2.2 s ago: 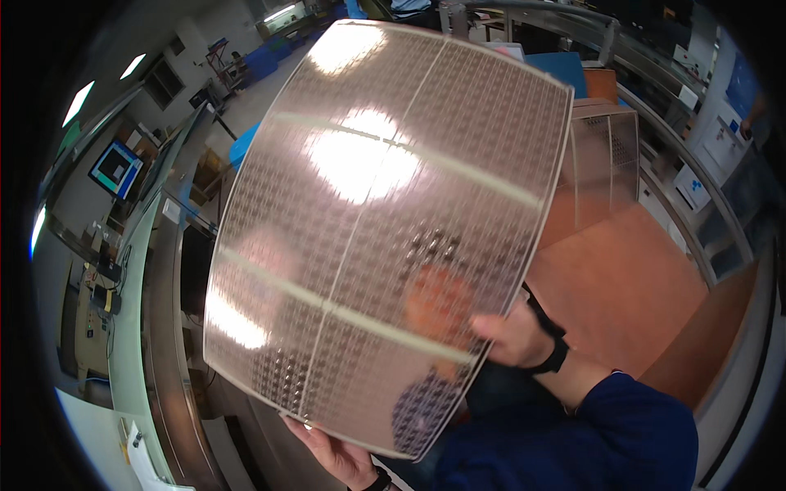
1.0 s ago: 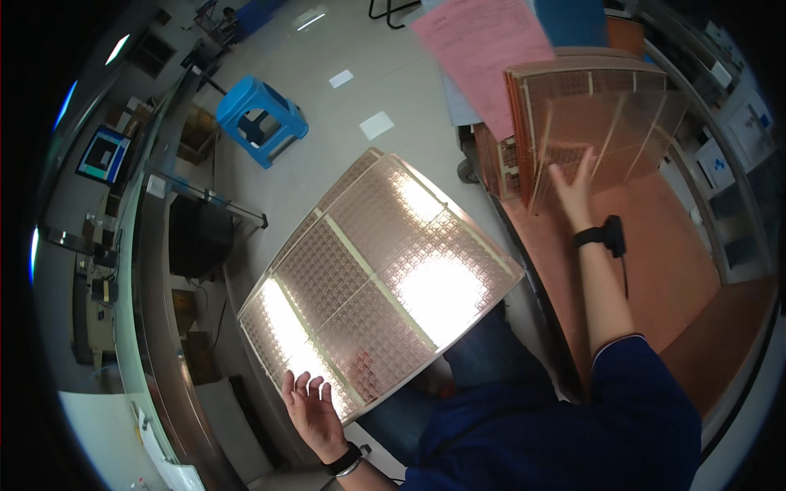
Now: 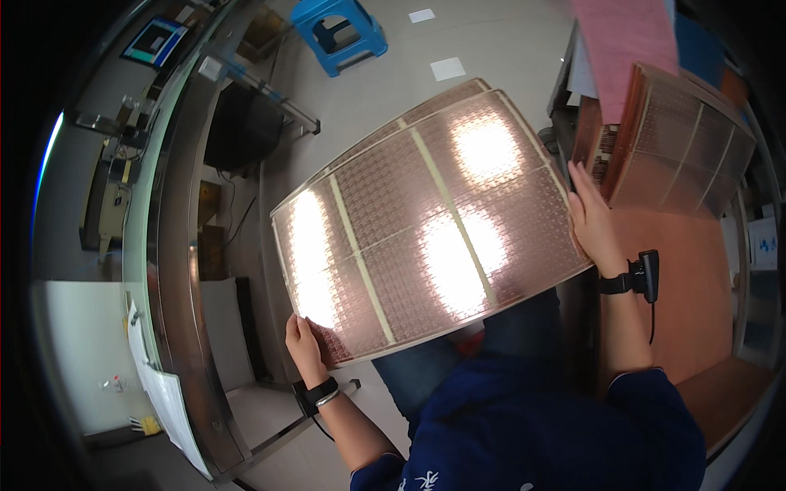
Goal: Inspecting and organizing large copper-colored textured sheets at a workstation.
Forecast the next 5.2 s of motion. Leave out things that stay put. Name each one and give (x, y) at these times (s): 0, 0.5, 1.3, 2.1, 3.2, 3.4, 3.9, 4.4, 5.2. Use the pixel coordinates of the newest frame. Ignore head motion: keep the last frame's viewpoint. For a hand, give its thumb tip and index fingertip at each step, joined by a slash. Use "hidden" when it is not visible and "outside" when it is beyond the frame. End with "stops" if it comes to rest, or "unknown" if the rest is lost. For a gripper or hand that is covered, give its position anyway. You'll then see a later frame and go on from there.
copper-colored textured sheet: (418, 227) (419, 225) (301, 173) (353, 225) (386, 220) (372, 114) (384, 211) (414, 247) (422, 250)
left hand: (298, 319)/(299, 313) (282, 318)/(293, 303) (342, 317)/(340, 281) (311, 306)/(317, 292) (283, 329)/(304, 299) (296, 342)/(311, 307) (301, 332)/(302, 322) (306, 324)/(312, 316) (303, 325)/(304, 318)
right hand: (573, 196)/(575, 166) (626, 186)/(615, 158) (567, 241)/(551, 214) (566, 205)/(538, 190) (561, 186)/(528, 155) (554, 180)/(541, 145) (667, 159)/(643, 134) (630, 176)/(613, 159) (635, 181)/(621, 158)

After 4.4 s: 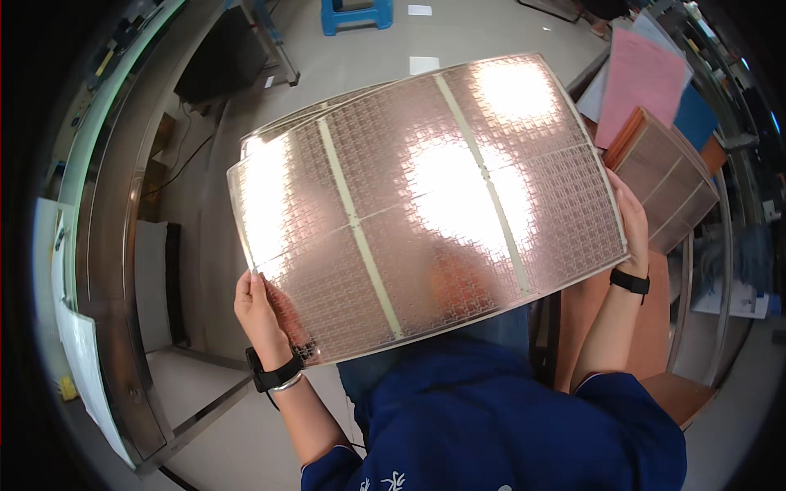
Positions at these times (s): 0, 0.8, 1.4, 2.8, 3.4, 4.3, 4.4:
copper-colored textured sheet: (424, 195) (425, 202) (428, 216) (387, 76) (408, 92) (401, 108) (401, 103)
left hand: (254, 273)/(261, 266) (249, 276)/(249, 269) (241, 285)/(248, 281) (295, 265)/(310, 211) (321, 233)/(313, 196) (289, 248)/(286, 222) (288, 248)/(285, 222)
right hand: (619, 188)/(605, 172) (627, 191)/(616, 171) (627, 216)/(616, 191) (561, 180)/(548, 164) (590, 177)/(566, 162) (578, 194)/(557, 168) (576, 193)/(556, 168)

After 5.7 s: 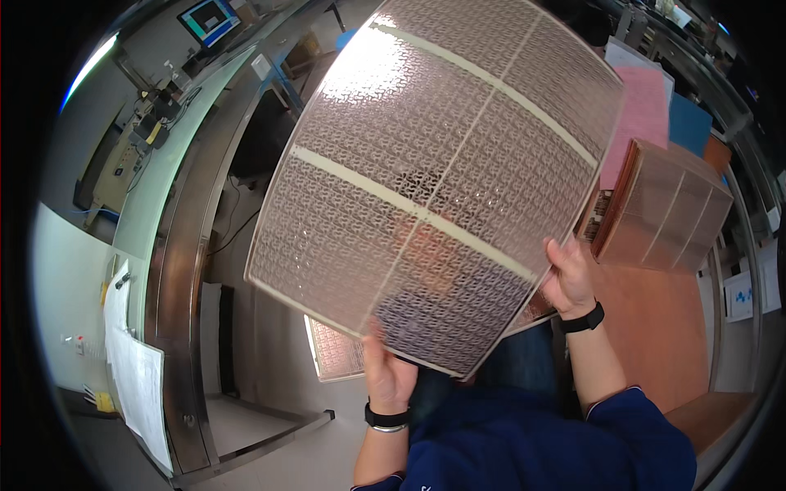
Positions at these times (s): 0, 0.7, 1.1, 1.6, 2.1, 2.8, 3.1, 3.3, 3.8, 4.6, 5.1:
copper-colored textured sheet: (462, 145) (440, 256) (461, 257) (493, 246) (506, 279) (507, 285) (536, 282) (512, 272) (518, 270) (662, 208) (682, 301)
left hand: (351, 339)/(366, 306) (306, 332)/(319, 328) (315, 332)/(324, 329) (312, 332)/(320, 329) (305, 337)/(315, 336) (264, 355)/(268, 339) (280, 337)/(277, 324) (319, 323)/(305, 309) (317, 326)/(318, 299) (384, 315)/(388, 287) (354, 311)/(357, 294)
right hand: (560, 240)/(551, 209) (639, 227)/(618, 223) (641, 233)/(614, 229) (653, 232)/(617, 222) (646, 262)/(628, 246) (653, 252)/(646, 232) (662, 219)/(657, 205) (646, 220)/(628, 206) (668, 225)/(628, 200) (732, 305)/(731, 286) (721, 324)/(725, 316)

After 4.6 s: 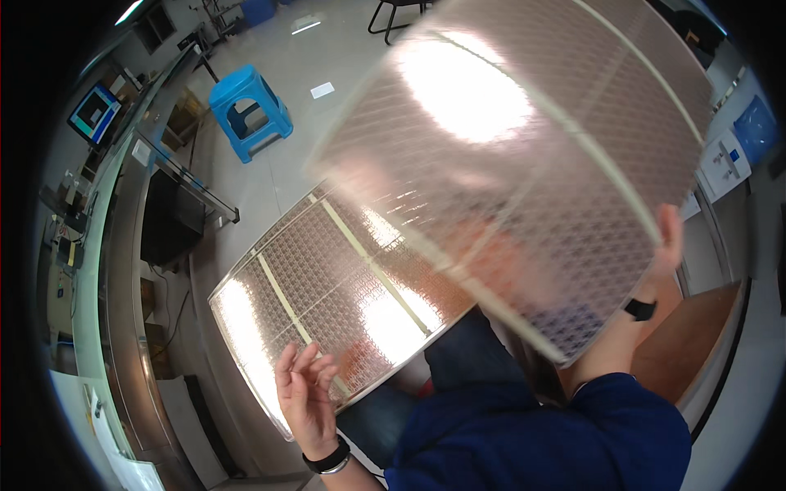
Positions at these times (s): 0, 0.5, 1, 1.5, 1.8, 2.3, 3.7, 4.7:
copper-colored textured sheet: (553, 153) (615, 230) (580, 148) (561, 160) stops
copper-colored textured sheet: (338, 288) (338, 288) (338, 288) (338, 288) (336, 289) (329, 285) (324, 256) (320, 270)
left hand: (295, 373)/(292, 344) (275, 376)/(273, 357) (266, 387)/(263, 370) (251, 406)/(247, 396) (262, 395)/(256, 389) (240, 408)/(239, 394) (289, 361)/(291, 345) (284, 367)/(289, 352)
right hand: (670, 220)/(662, 201) (667, 236)/(668, 227) (545, 189)/(559, 173) (499, 192)/(499, 173) (458, 222)/(457, 194) (487, 192)/(479, 173) (477, 220)/(458, 221) (466, 240)/(443, 233)

